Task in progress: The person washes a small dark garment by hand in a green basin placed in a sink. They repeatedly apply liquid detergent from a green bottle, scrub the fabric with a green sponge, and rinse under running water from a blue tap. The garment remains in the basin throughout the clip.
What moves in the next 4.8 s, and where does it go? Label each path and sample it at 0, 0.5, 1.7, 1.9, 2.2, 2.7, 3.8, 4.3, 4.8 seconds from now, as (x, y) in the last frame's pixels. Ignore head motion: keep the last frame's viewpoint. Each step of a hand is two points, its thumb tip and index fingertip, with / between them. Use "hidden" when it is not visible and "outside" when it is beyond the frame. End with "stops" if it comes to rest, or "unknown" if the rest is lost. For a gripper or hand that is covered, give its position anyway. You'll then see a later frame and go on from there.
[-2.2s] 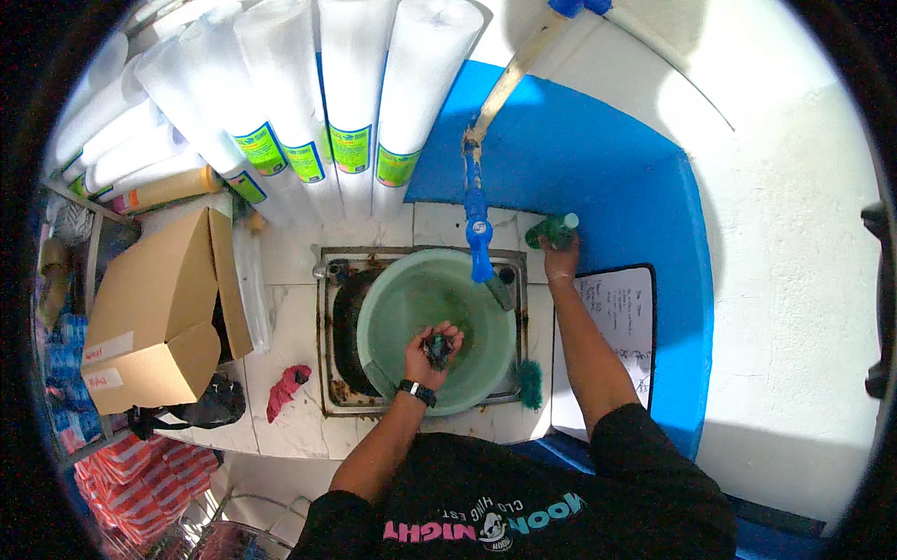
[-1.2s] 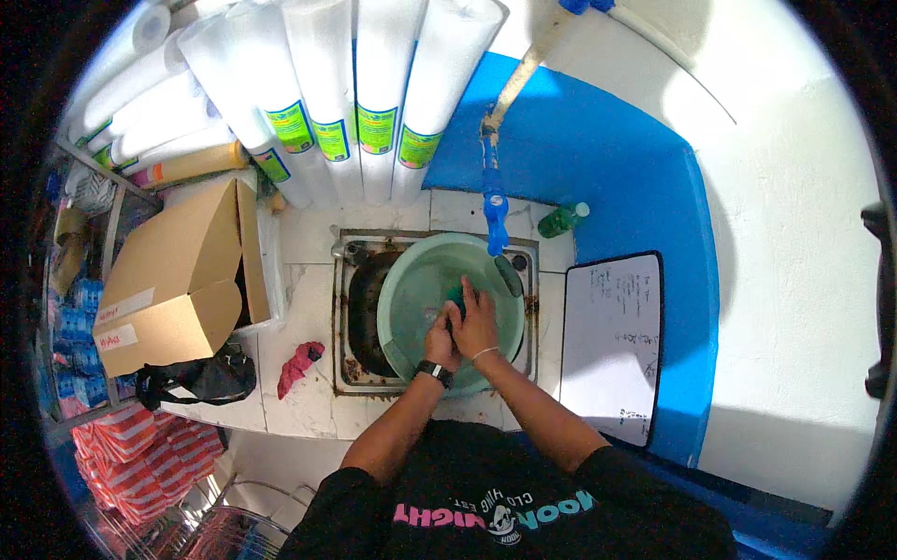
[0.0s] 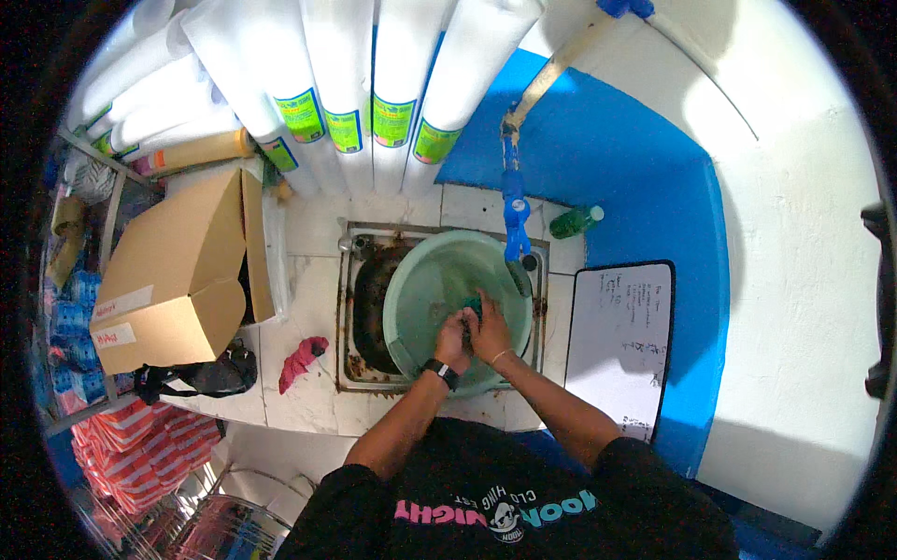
green scrubbing sponge: (474, 305) (485, 305) (487, 330) (482, 330) (484, 334) (488, 322) (480, 333) (486, 317) (490, 303)
left hand: (452, 309)/(466, 317) (463, 315)/(476, 316) (467, 313)/(484, 311) (465, 310)/(484, 308) (464, 308)/(478, 306) (471, 306)/(484, 299) (456, 313)/(475, 304) (451, 314)/(465, 304) (460, 315)/(472, 306)
right hand: (462, 323)/(474, 294) (469, 320)/(485, 296) (474, 324)/(491, 291) (469, 324)/(486, 291) (469, 325)/(489, 292) (475, 318)/(491, 288) (466, 327)/(477, 298) (463, 325)/(472, 298) (461, 318)/(469, 294)

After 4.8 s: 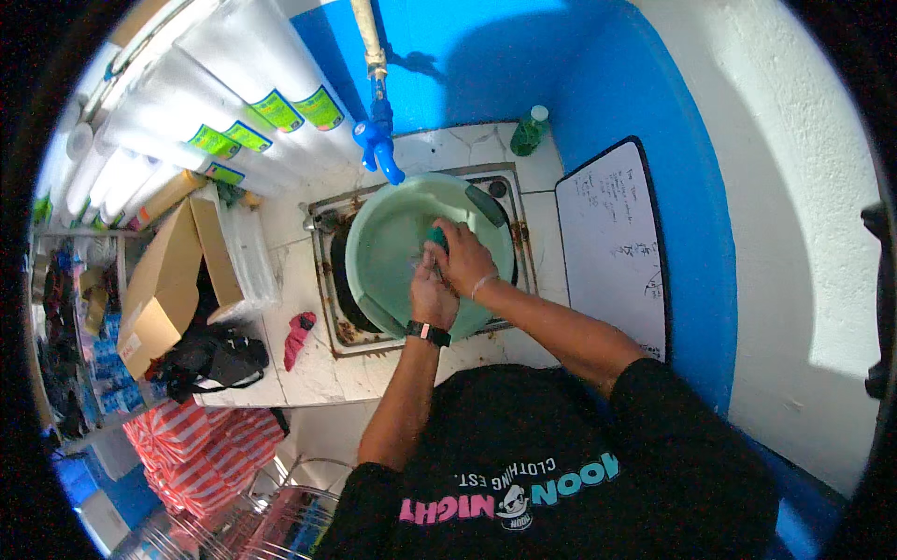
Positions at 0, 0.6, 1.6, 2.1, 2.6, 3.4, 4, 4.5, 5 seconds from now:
green scrubbing sponge: (437, 238) (415, 274) (445, 241) (442, 242) (436, 245) (430, 246) (442, 242) (430, 251) (425, 257)
right hand: (424, 261)/(430, 236) (419, 269)/(425, 243) (429, 256)/(439, 236) (421, 262)/(435, 243) (423, 263)/(436, 241) (415, 268)/(427, 243) (425, 265)/(435, 241) (415, 273)/(422, 254) (416, 268)/(425, 246)

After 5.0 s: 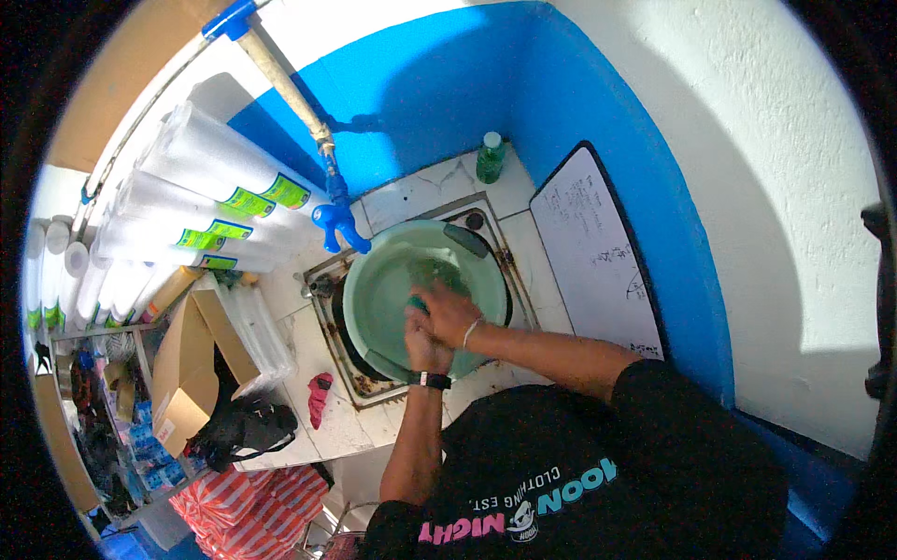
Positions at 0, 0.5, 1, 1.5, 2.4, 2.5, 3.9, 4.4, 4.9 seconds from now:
green scrubbing sponge: (418, 304) (415, 319) (417, 315) (410, 321) (429, 285) (425, 289) (411, 300) (416, 291) (419, 277)
left hand: (420, 305)/(432, 290) (412, 311)/(425, 303) (414, 302)/(428, 293) (410, 311)/(426, 294) (420, 316)/(430, 305) (420, 314)/(429, 303) (408, 305)/(421, 290) (405, 305)/(417, 290) (402, 306)/(410, 288)

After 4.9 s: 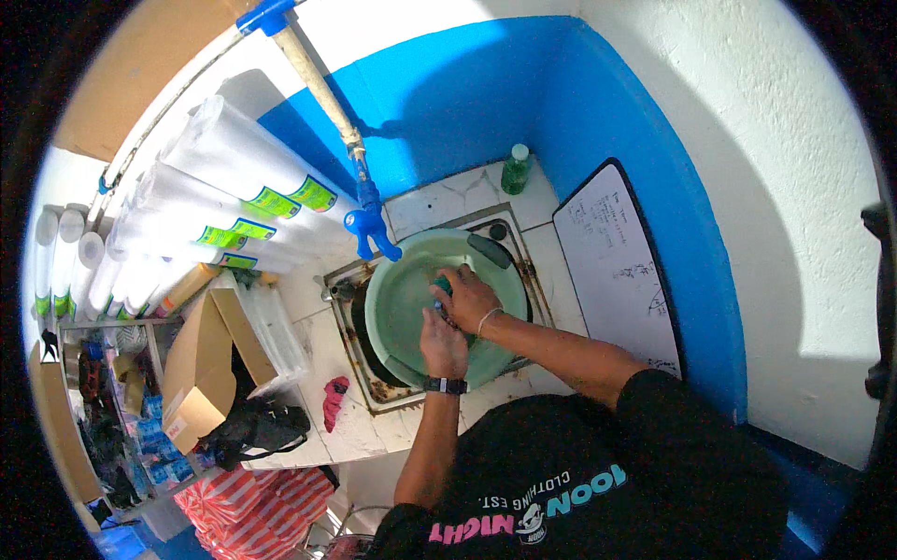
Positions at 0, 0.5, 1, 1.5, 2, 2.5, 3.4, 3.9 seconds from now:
green scrubbing sponge: (442, 286) (436, 305) (443, 284) (453, 288) (477, 289) (469, 275) (422, 307) (452, 277)
small dark patterned garment: (440, 309) (430, 323) (434, 320) (442, 308) (467, 287) (448, 311) (443, 311) (440, 310)
left hand: (424, 313)/(432, 296) (418, 317)/(433, 302) (406, 314)/(434, 292) (395, 316)/(431, 288) (446, 315)/(454, 309) (408, 314)/(422, 307) (422, 318)/(437, 305) (436, 309)/(446, 294)
right hand: (430, 312)/(436, 291) (427, 315)/(429, 291) (435, 284)/(443, 270) (439, 312)/(451, 269) (466, 292)/(449, 263) (458, 304)/(452, 268) (416, 317)/(420, 286) (433, 290)/(455, 258)

